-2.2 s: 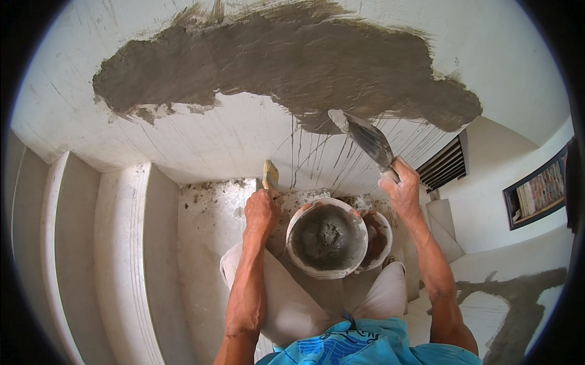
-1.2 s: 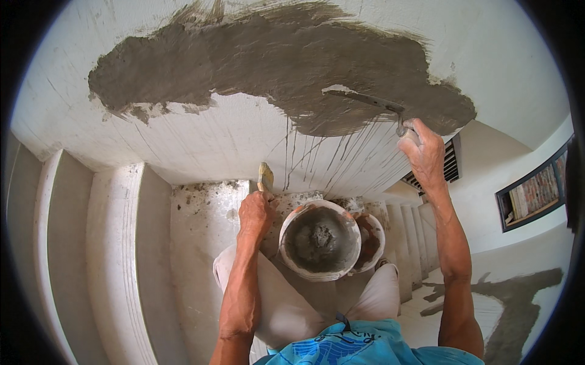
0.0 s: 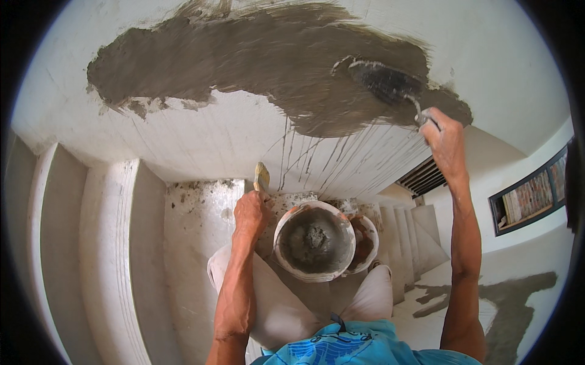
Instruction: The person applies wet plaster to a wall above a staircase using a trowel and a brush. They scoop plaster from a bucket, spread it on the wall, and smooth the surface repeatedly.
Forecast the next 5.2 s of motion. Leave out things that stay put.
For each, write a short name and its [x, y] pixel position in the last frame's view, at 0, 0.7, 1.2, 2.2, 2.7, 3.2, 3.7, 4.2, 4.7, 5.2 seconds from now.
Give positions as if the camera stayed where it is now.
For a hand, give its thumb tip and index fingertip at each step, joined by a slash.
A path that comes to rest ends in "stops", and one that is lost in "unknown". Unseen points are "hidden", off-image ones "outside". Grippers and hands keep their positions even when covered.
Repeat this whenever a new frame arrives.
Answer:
steel trowel with wooden handle: [394, 87] [400, 92] [365, 103] [387, 102] [364, 98] [364, 92] [359, 98] [356, 109] [366, 122] [346, 110]
right hand: [426, 126]/[424, 120] [421, 135]/[422, 131] [395, 138]/[393, 139] [411, 140]/[406, 136] [385, 138]/[380, 135] [377, 137]/[371, 135] [372, 144]/[362, 140] [362, 155]/[353, 152] [363, 162]/[355, 159] [349, 151]/[340, 149]

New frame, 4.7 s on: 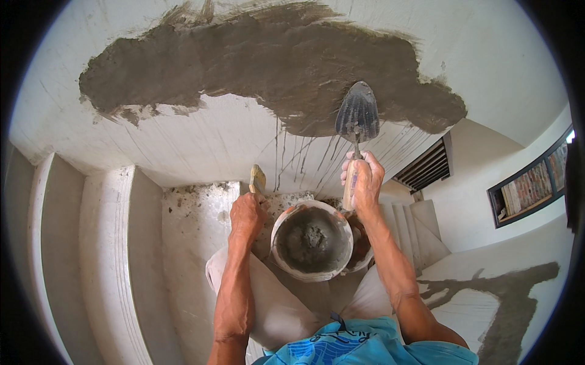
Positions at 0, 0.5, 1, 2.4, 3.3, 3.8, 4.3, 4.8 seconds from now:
steel trowel with wooden handle: [357, 120] [336, 108] [319, 104] [336, 102] [356, 110] [363, 111] [345, 99] [321, 96]
right hand: [356, 160]/[348, 157] [341, 149]/[332, 148] [329, 146]/[319, 143] [338, 143]/[328, 143] [353, 153]/[343, 148] [358, 149]/[348, 145] [344, 141]/[334, 138] [326, 140]/[317, 139]

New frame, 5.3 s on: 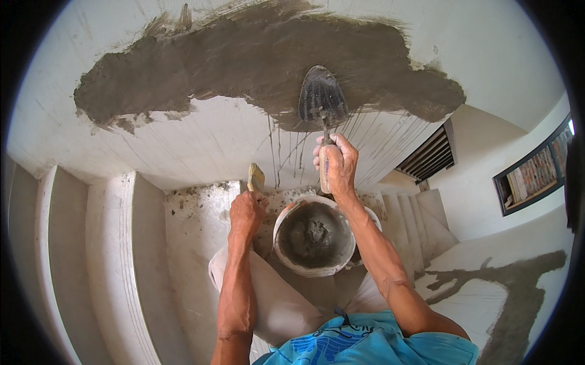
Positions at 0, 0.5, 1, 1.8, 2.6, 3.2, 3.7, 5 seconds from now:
steel trowel with wooden handle: [323, 104] [327, 106] [310, 110] [302, 100] [353, 116] [347, 105] [339, 87] [318, 99]
right hand: [330, 145]/[321, 143] [334, 146]/[325, 143] [320, 153]/[310, 149] [314, 145]/[305, 141] [347, 153]/[339, 148] [346, 143]/[337, 142] [341, 129]/[331, 127] [327, 140]/[317, 138]

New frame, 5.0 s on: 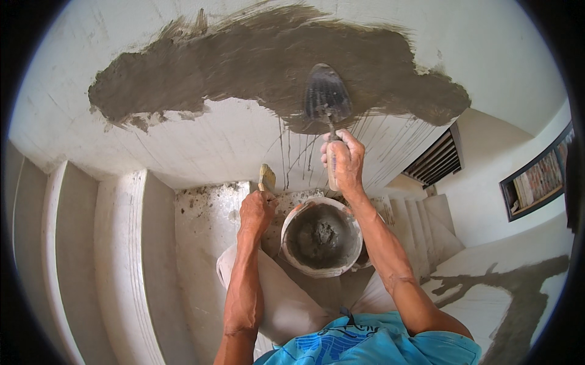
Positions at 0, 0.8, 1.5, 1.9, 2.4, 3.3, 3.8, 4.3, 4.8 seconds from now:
steel trowel with wooden handle: [327, 102] [362, 122] [305, 102] [312, 124] [340, 121] [323, 116] [357, 169] [340, 233] [327, 238]
right hand: [335, 142]/[326, 141] [358, 156]/[350, 152] [317, 143]/[308, 143] [325, 163]/[318, 162] [341, 156]/[333, 154] [334, 154]/[325, 152] [370, 197]/[364, 196] [371, 235]/[365, 226] [349, 231]/[343, 227]

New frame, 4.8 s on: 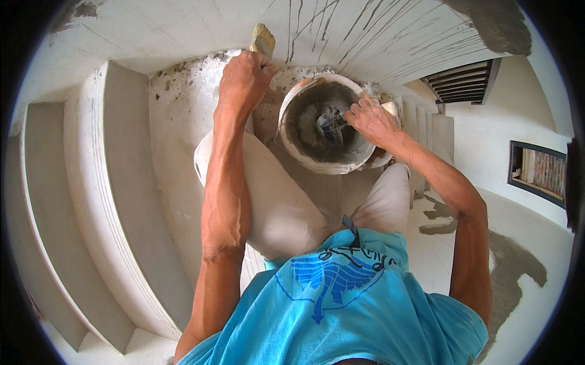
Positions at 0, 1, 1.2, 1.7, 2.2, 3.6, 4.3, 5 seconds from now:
steel trowel with wooden handle: [335, 126] [343, 128] [343, 128] [341, 135] [337, 138] outside outside outside
right hand: [361, 123]/[355, 116] [359, 118]/[356, 117] [358, 118]/[356, 116] [360, 119]/[352, 117] [374, 129]/[356, 118] [320, 49]/[319, 32] [299, 27]/[292, 11] outside

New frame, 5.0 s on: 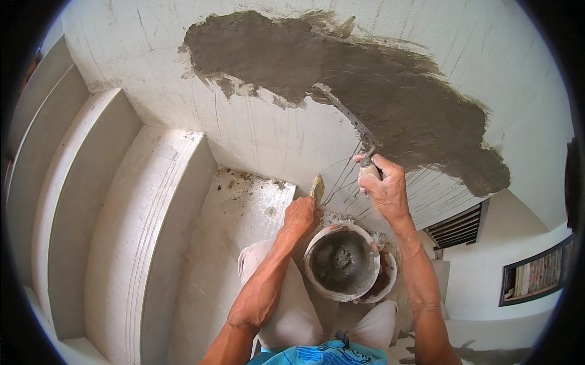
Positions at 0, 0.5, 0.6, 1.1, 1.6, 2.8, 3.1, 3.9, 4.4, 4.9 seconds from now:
steel trowel with wooden handle: [356, 125] [362, 105] [362, 102] [377, 113] [392, 115] [432, 248] [436, 262] [430, 268] [410, 224] [375, 177]
paintbrush with yellowish bristles: [317, 190] [317, 190] [318, 189] [318, 189] [318, 190] [299, 238] [285, 274] outside [292, 339] [282, 345]
left hand: [318, 213]/[310, 212] [317, 212]/[310, 211] [317, 212]/[310, 211] [314, 212]/[311, 213] [316, 214]/[312, 211] [322, 249]/[311, 249] [312, 282]/[299, 279] outside [329, 344]/[321, 340] [322, 344]/[316, 344]
right hand: [364, 177]/[357, 163] [381, 158]/[367, 149] [382, 154]/[368, 149] [396, 167]/[378, 158] [405, 171]/[389, 162] [449, 271]/[441, 266] [455, 284]/[448, 279] [449, 281]/[444, 277] [430, 246]/[420, 231] [416, 221]/[397, 207]

